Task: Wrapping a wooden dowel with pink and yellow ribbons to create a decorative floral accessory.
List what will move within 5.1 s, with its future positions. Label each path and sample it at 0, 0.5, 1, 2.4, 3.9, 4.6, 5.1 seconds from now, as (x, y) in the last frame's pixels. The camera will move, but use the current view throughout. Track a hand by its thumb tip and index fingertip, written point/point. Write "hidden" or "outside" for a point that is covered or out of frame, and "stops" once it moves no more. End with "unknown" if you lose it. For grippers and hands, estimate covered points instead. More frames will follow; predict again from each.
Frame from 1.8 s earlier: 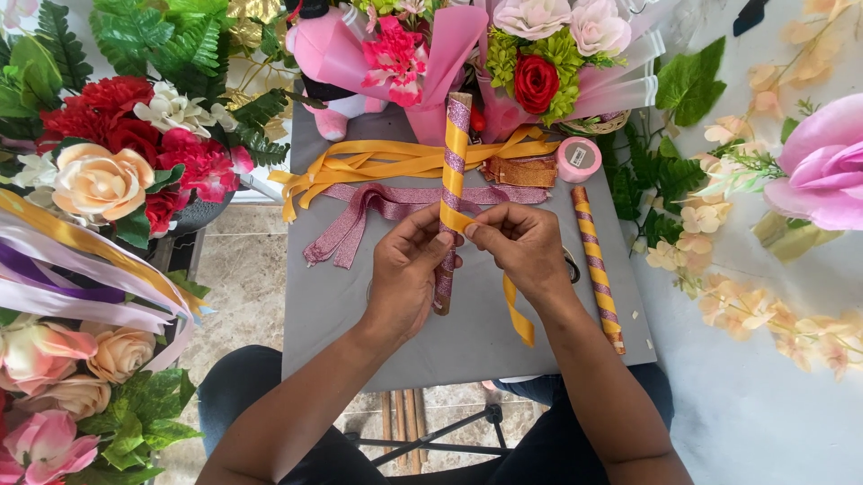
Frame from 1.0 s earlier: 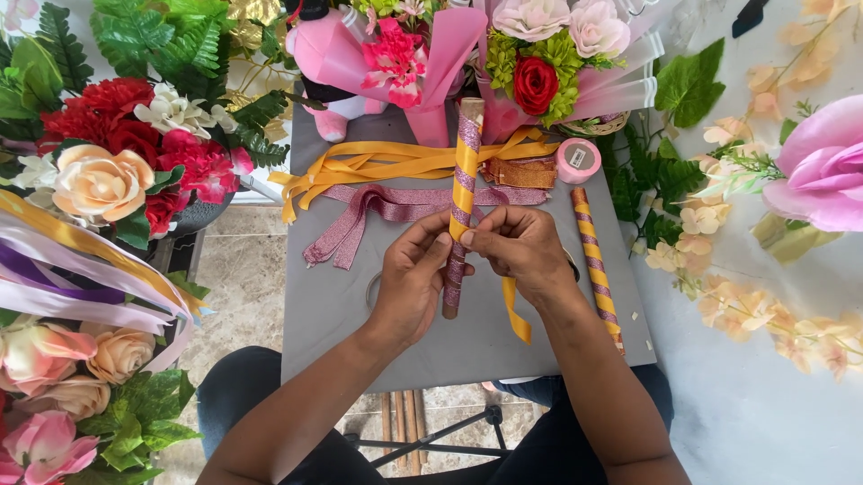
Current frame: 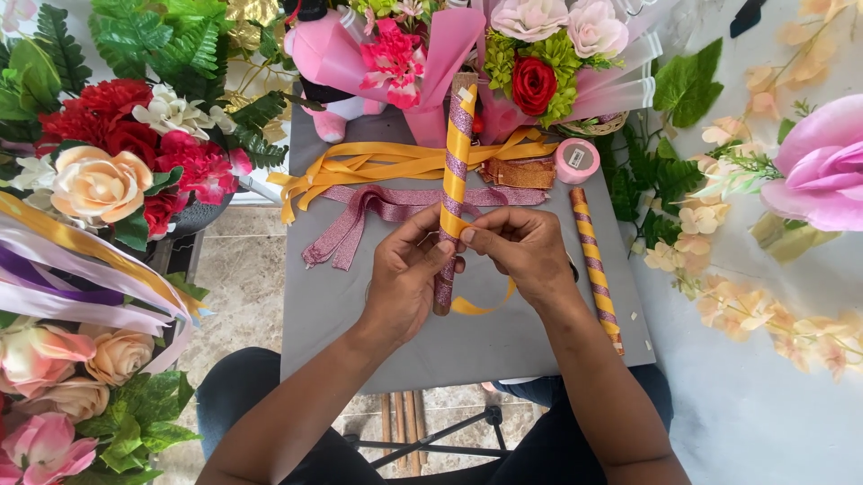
ribbon-wrapped wooden dowel: (453, 194) (461, 192) (456, 191) (457, 173) (451, 167) stops
yellow satin ribbon strip: (507, 292) (499, 290) (454, 225) (450, 220) (455, 225) stops

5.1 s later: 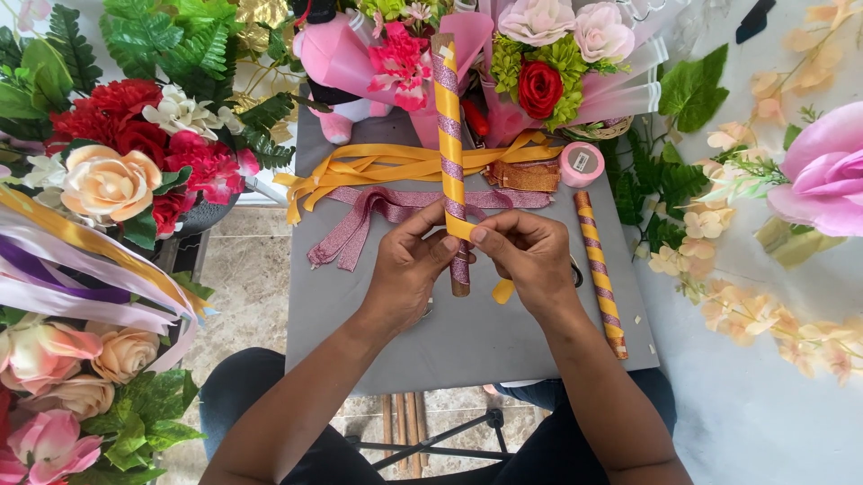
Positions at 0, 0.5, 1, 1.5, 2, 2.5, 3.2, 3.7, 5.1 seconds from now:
ribbon-wrapped wooden dowel: (452, 166) (436, 166) (435, 172) (425, 168) (423, 171) (425, 171) (412, 165) (397, 163) (385, 150)
yellow satin ribbon strip: (460, 228) (448, 207) (444, 210) (438, 209) (433, 211) (428, 181) (417, 182) (405, 186) (386, 153)
left hand: (460, 242)/(460, 200) (454, 239)/(453, 198) (446, 228)/(451, 206) (438, 219)/(451, 193) (448, 224)/(452, 194) (434, 226)/(441, 191) (430, 222)/(431, 184) (422, 217)/(423, 183) (410, 205)/(410, 169)
right hand: (477, 233)/(477, 234) (463, 234)/(470, 232) (454, 240)/(464, 246) (465, 243)/(464, 242) (456, 244)/(461, 248) (455, 251)/(457, 252) (454, 249)/(455, 249) (447, 248)/(454, 251) (443, 257)/(443, 255)

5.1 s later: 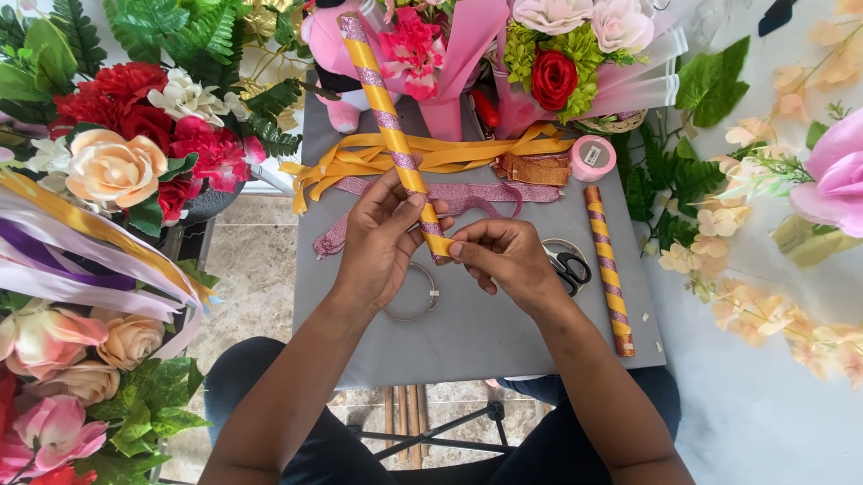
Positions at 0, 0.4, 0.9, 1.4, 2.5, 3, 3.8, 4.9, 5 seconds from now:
ribbon-wrapped wooden dowel: (395, 140) (394, 138) (392, 135) (407, 138) (415, 175) (418, 174) (420, 173) (407, 167) (402, 164)
yellow satin ribbon strip: (396, 143) (397, 144) (397, 147) (411, 150) (417, 184) (420, 181) (422, 180) (411, 181) (406, 176)
left hand: (420, 197)/(420, 160) (415, 195)/(419, 163) (405, 196)/(420, 163) (455, 262)/(433, 152) (430, 282)/(432, 198) (436, 281)/(435, 194) (438, 283)/(436, 196) (435, 287)/(434, 190) (434, 283)/(431, 185)
right hand: (452, 250)/(452, 248) (452, 248)/(455, 241) (445, 249)/(446, 238) (456, 247)/(455, 239) (435, 298)/(441, 298) (447, 275)/(449, 278) (441, 267)/(452, 276) (437, 278)/(463, 263) (442, 267)/(446, 261)

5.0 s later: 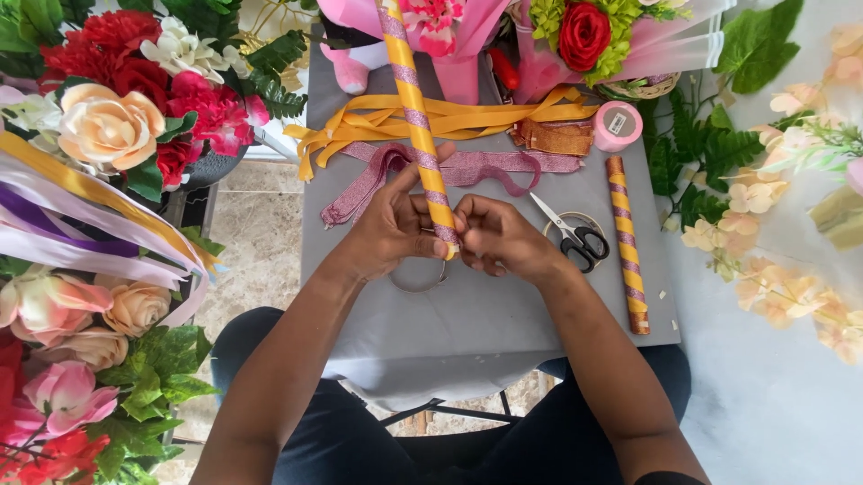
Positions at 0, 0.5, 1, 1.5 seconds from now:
ribbon-wrapped wooden dowel: (418, 127) (416, 126) (403, 118) (411, 137)
yellow satin ribbon strip: (422, 140) (420, 142) (408, 129) (414, 139)
left hand: (450, 256)/(449, 151) (452, 258)/(450, 150) (457, 236)/(423, 141) (324, 130)/(315, 91)
right hand: (458, 239)/(461, 233) (456, 248)/(455, 236) (446, 242)/(451, 217) (491, 220)/(481, 214)

